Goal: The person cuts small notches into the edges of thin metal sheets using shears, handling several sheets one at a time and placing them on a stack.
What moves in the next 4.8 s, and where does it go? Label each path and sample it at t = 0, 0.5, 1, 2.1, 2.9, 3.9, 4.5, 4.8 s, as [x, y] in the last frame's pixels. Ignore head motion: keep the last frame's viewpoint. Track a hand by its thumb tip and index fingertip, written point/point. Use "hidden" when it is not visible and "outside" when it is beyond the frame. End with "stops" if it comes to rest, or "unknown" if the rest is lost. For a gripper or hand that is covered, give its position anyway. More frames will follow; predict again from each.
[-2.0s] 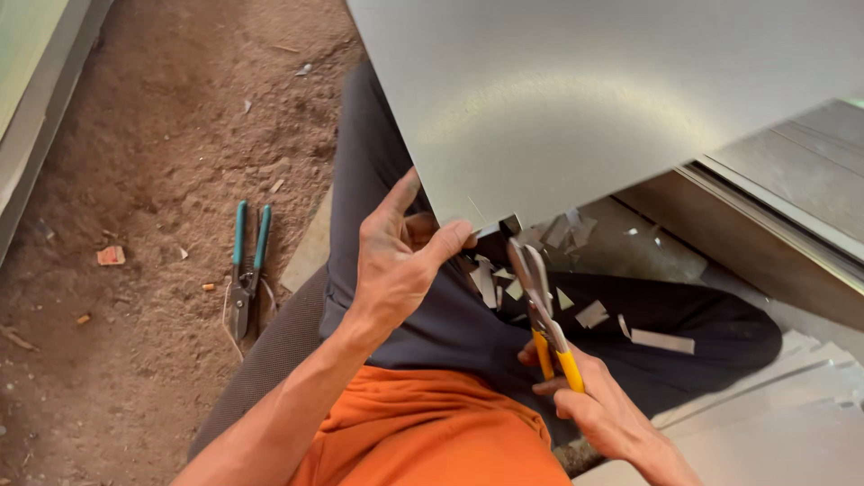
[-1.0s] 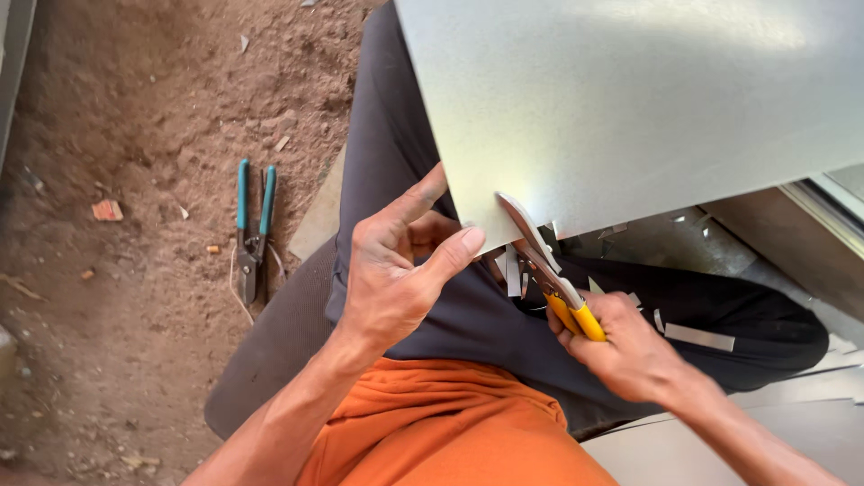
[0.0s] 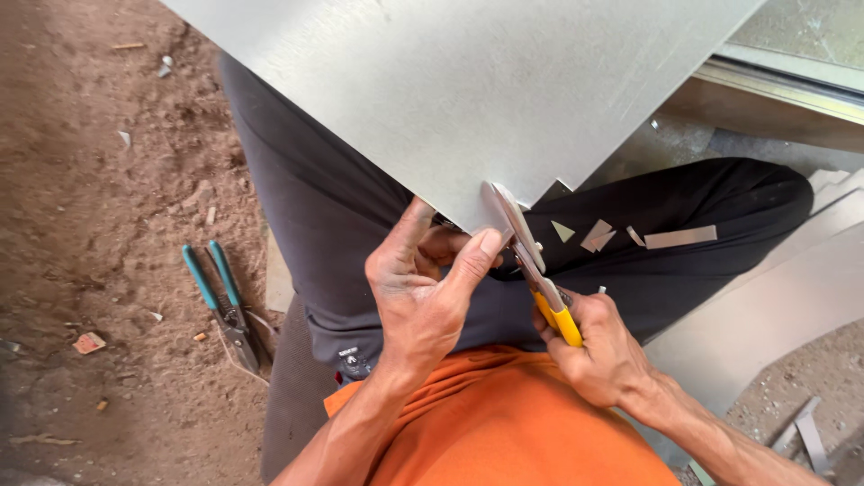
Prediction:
yellow-handled metal shears: [535, 274] [554, 329] [583, 326] [623, 317] [605, 330] [528, 337] [540, 354] [539, 360]
curved thin metal sheet: [473, 74] [491, 67] [496, 55] [526, 124] [532, 129] [627, 165] [648, 166] [722, 118]
left hand: [493, 236]/[476, 197] [537, 248]/[524, 205] [505, 230]/[493, 191] [625, 271]/[614, 265] [634, 268]/[619, 258] [458, 277]/[447, 254] [445, 273]/[436, 242] [526, 162]/[554, 174]
right hand: [552, 333]/[543, 321] [568, 393]/[560, 385] [589, 388]/[579, 381] [614, 384]/[597, 371] [600, 400]/[590, 386] [558, 425]/[539, 384] [583, 405]/[581, 395] [564, 405]/[551, 379]

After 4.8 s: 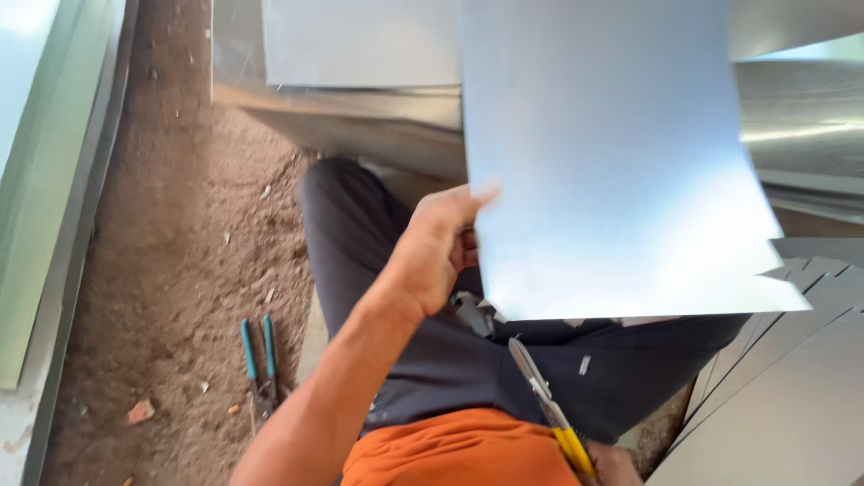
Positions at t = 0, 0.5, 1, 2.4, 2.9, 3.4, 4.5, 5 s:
yellow-handled metal shears: [551, 408] [575, 365] [510, 321] [534, 326] [556, 360] [548, 325] [582, 344] [614, 320]
curved thin metal sheet: [614, 149] [594, 35] [441, 81] [460, 87] [540, 136] [568, 142] [519, 159] [518, 143]
left hand: [486, 183]/[516, 199] [461, 225]/[442, 194] [294, 200]/[288, 181] [292, 48]/[287, 119] [497, 224]/[502, 247] [443, 223]/[457, 209] [472, 202]/[470, 242] [625, 237]/[625, 232]
right hand: [577, 456]/[564, 429] [584, 415]/[576, 399] [540, 375]/[524, 354] [564, 379]/[569, 362] [569, 421]/[569, 416] [565, 402]/[539, 359] [585, 414]/[569, 383] [582, 379]/[573, 346]

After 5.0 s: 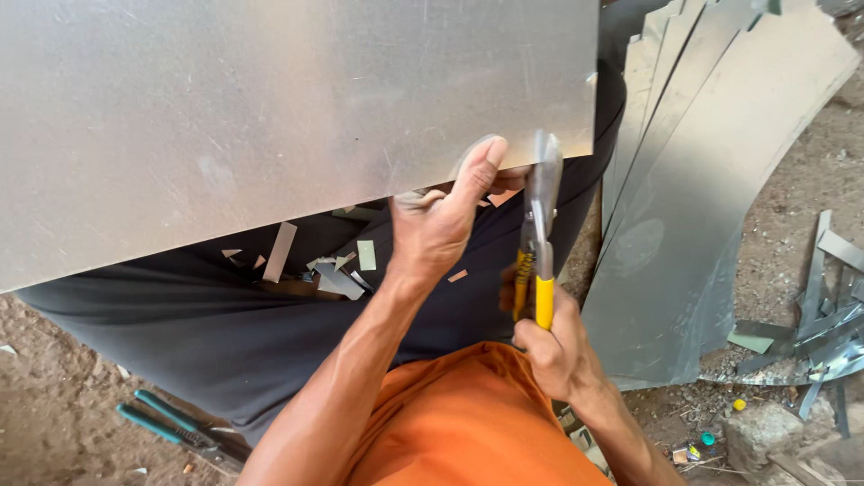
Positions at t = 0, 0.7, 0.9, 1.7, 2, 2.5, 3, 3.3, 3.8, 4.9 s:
yellow-handled metal shears: [539, 243] [539, 270] [569, 347] [433, 301] [439, 296] [447, 323] [573, 270] [523, 273] [536, 250] [503, 307]
curved thin metal sheet: [297, 101] [283, 88] [384, 86] [362, 90] [363, 96] [335, 93] [300, 60] [223, 99] [276, 102] outside
left hand: [496, 158]/[499, 144] [453, 166]/[458, 159] [339, 239]/[338, 234] [279, 315]/[258, 248] [286, 316]/[274, 248] [305, 303]/[304, 285] [399, 220]/[415, 211] [502, 199]/[501, 183] [521, 192]/[515, 175] [460, 268]/[489, 243]
right hand: [525, 330]/[508, 289] [526, 354]/[517, 340] [581, 410]/[572, 365] [480, 390]/[451, 332] [475, 361]/[469, 341] [470, 378]/[462, 356] [554, 350]/[542, 339] [513, 357]/[487, 302] [518, 327]/[506, 281] [487, 319]/[484, 306]

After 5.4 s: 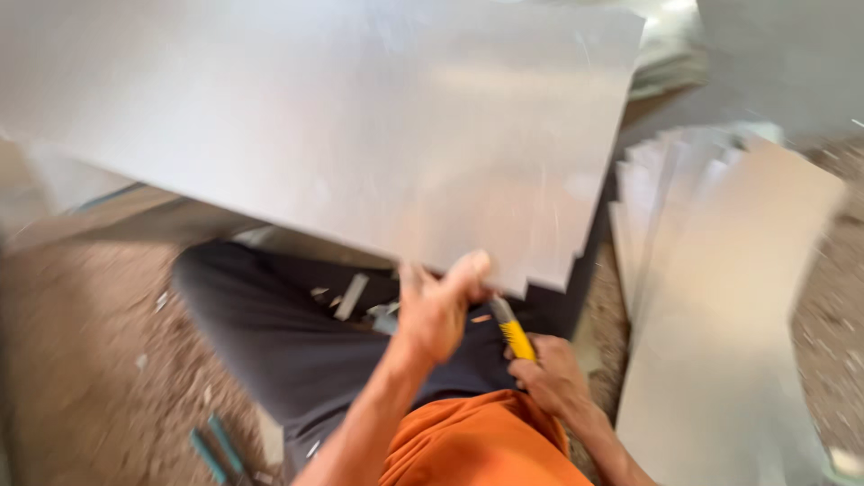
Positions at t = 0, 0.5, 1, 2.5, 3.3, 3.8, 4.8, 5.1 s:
yellow-handled metal shears: [509, 324] [497, 306] [521, 294] [544, 299] [570, 319] [554, 302] [546, 284] [543, 278]
curved thin metal sheet: [365, 115] [700, 198] [696, 249] stops
curved thin metal sheet: hidden [159, 116] [159, 116] [364, 36] [400, 127] [415, 145] [417, 118] [415, 102]
left hand: [483, 265]/[471, 256] [717, 401]/[742, 406] [130, 175]/[97, 162] [220, 103]/[242, 100] [544, 229]/[548, 229] [537, 237]/[541, 235] [526, 247]/[524, 245] [524, 247]/[523, 243]
right hand: [518, 363]/[515, 356] [500, 357]/[499, 346] [537, 346]/[527, 340] [550, 354]/[537, 348] [553, 384]/[529, 347] [538, 358]/[528, 324] [533, 333]/[526, 321] [529, 323]/[525, 318]

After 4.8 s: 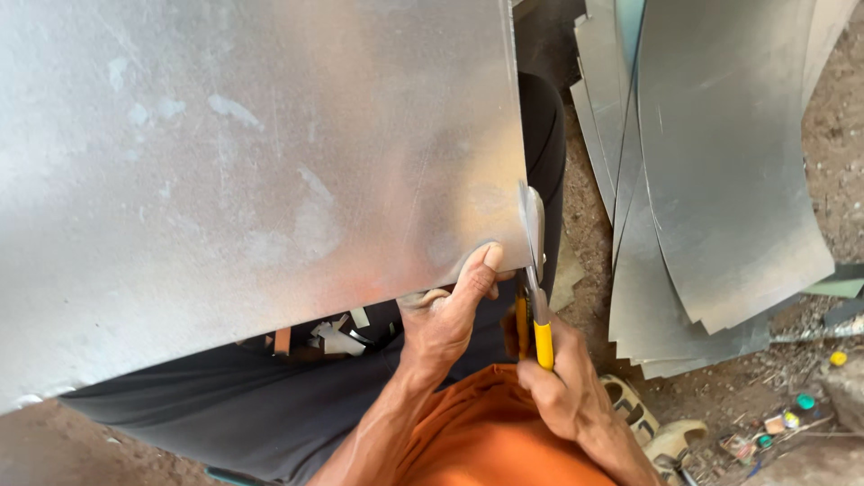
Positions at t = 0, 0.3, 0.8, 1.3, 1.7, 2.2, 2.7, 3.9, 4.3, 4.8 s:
yellow-handled metal shears: [535, 286] [530, 277] [524, 270] [524, 247] [512, 242] [511, 218] [515, 203] [521, 172] [524, 167] [520, 148]
curved thin metal sheet: [257, 162] [231, 151] [215, 159] [208, 152] [199, 161] [201, 157] [194, 150] [196, 163] [203, 154] [199, 166]
left hand: [493, 260]/[492, 249] [491, 262]/[490, 247] [489, 269]/[488, 258] [486, 275]/[486, 263] [478, 276]/[479, 265] [478, 285]/[478, 273] [477, 294]/[477, 280] [491, 296]/[484, 283] stops
right hand: [530, 363]/[520, 343] [523, 346]/[518, 334] [519, 335]/[510, 316] [508, 324]/[495, 307] [498, 309]/[487, 304] [498, 290]/[480, 268] [486, 260]/[481, 249] [493, 233]/[492, 233] [486, 243]/[499, 221] [499, 206]/[494, 215]

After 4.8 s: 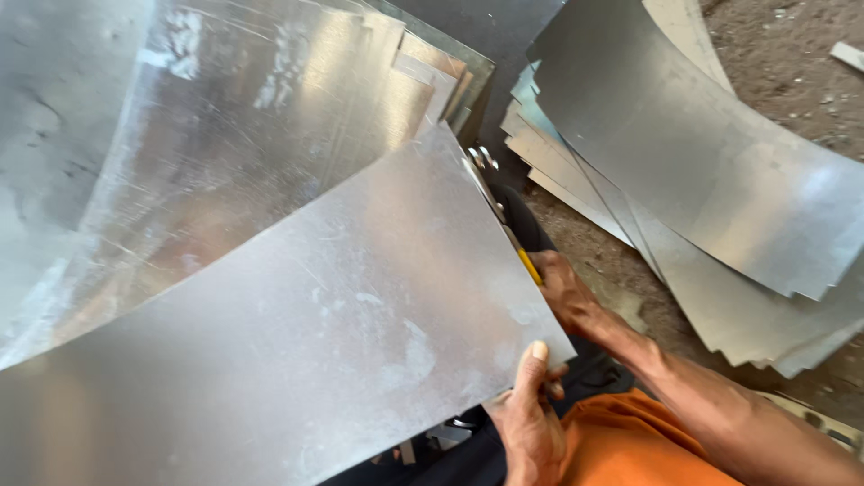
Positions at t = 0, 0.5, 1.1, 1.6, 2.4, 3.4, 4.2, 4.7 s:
yellow-handled metal shears: [506, 227] [496, 218] [496, 206] [489, 203] [487, 280] [432, 479] [416, 472] [466, 403]
curved thin metal sheet: [297, 344] [294, 350] [297, 339] [292, 346] [188, 401] outside outside outside
left hand: [538, 347]/[528, 340] [536, 343]/[533, 338] [541, 338]/[522, 331] [538, 338]/[525, 335] outside/[406, 461] outside outside [372, 474]/[377, 456]
right hand: [513, 276]/[518, 283] [503, 259]/[508, 279] [499, 248]/[513, 263] [493, 246]/[495, 246] [531, 327]/[533, 333] outside outside/[446, 476] [517, 469]/[504, 441]

